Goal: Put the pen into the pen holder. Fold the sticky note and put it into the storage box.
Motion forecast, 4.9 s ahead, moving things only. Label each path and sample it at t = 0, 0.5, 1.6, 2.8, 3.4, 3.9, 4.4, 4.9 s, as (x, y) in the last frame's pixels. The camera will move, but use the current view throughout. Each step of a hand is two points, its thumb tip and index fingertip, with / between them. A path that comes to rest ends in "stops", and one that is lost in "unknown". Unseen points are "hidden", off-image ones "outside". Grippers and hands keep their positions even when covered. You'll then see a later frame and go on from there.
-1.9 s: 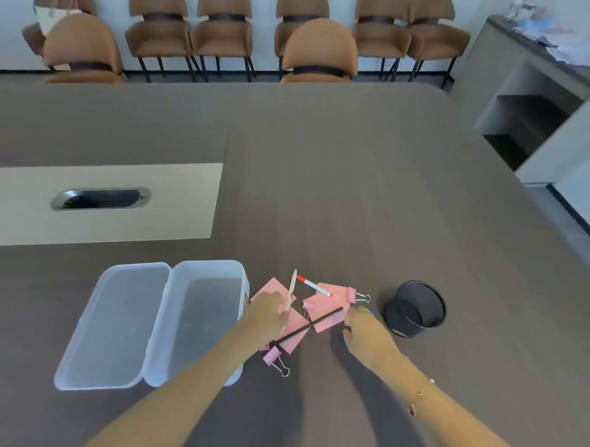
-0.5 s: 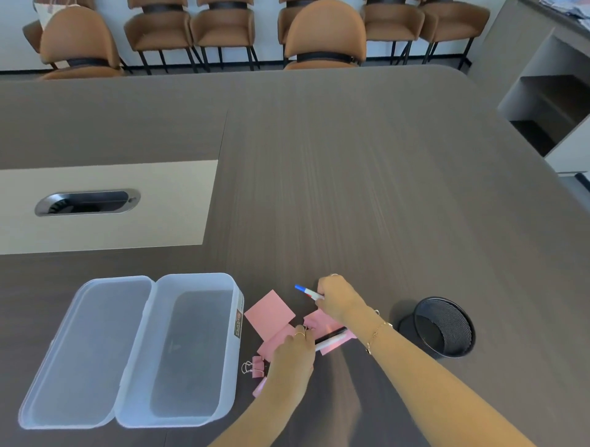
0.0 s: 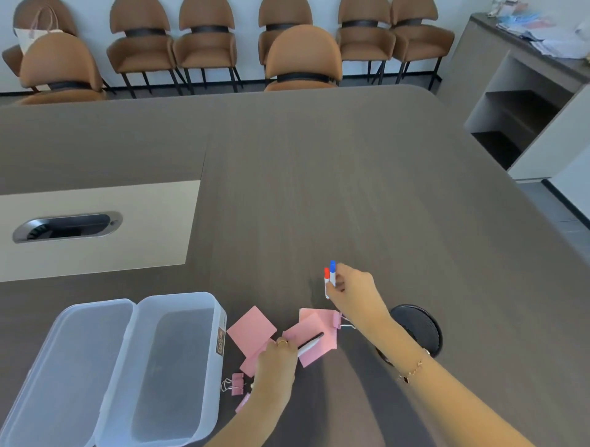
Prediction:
red-capped and blue-capped markers: (330, 278) (441, 322) (407, 339) stops
black and white pens: (308, 345) (313, 316) (401, 317) stops
pink sticky notes: (284, 336) (284, 336) (284, 336) (290, 347) (297, 344) (300, 347) (323, 353) (323, 366)
left hand: (280, 361)/(282, 331) (313, 330)/(308, 337) (343, 305)/(343, 292) (258, 327)/(247, 307) (263, 358)/(249, 341) (247, 346)/(253, 347) (302, 349)/(305, 338) (313, 365)/(311, 355)
right hand: (328, 281)/(331, 284) (439, 319)/(438, 340) (425, 331)/(414, 324) (310, 338)/(336, 328) (318, 337)/(324, 338) (333, 346)/(333, 344) (344, 363)/(342, 354) (338, 388)/(329, 371)

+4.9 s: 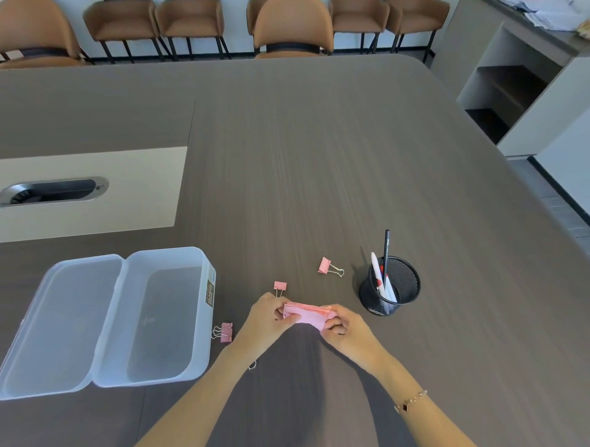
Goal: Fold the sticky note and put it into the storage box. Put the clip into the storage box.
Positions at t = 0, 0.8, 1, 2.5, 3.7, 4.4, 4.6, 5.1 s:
pink sticky notes: (308, 314) (309, 309) (311, 308) (183, 293) stops
pink binder clip: (327, 266) (327, 266) (327, 266) (322, 266) hidden (223, 246) (183, 274) (164, 337)
pink binder clip: (224, 333) (224, 333) (224, 333) (224, 333) hidden (141, 325) (172, 367) (172, 367)
pink binder clip: (251, 364) hidden hidden hidden (270, 327) (202, 329) (179, 330) (176, 344)
left hand: (298, 313)/(297, 305) (296, 309)/(293, 301) (296, 307)/(293, 300) (259, 356)/(279, 314) (266, 319)/(253, 322) (161, 306)/(153, 313) (173, 335)/(171, 346) (50, 301)/(73, 296)
right hand: (321, 331)/(313, 316) (327, 314)/(320, 308) (326, 312)/(322, 310) (324, 277)/(320, 254) (275, 295)/(278, 286) (229, 248)/(215, 250) (185, 277)/(171, 279) (163, 341)/(156, 336)

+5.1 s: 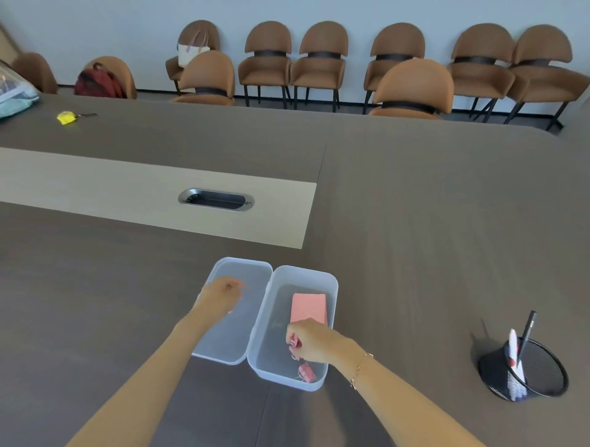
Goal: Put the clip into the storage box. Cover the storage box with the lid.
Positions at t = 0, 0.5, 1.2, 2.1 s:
pink binder clip: (295, 343) (315, 334) (315, 334) hidden
pink binder clip: (298, 352) (294, 364) (294, 364) hidden
translucent storage box lid: (232, 311) (227, 308) (279, 305) (296, 319)
left hand: (233, 287)/(245, 288) (193, 304)/(193, 319) (279, 303)/(266, 294) (296, 320)/(275, 296)
right hand: (299, 347)/(292, 341) (324, 316)/(340, 283) (348, 300)/(331, 322) (332, 329)/(329, 332)

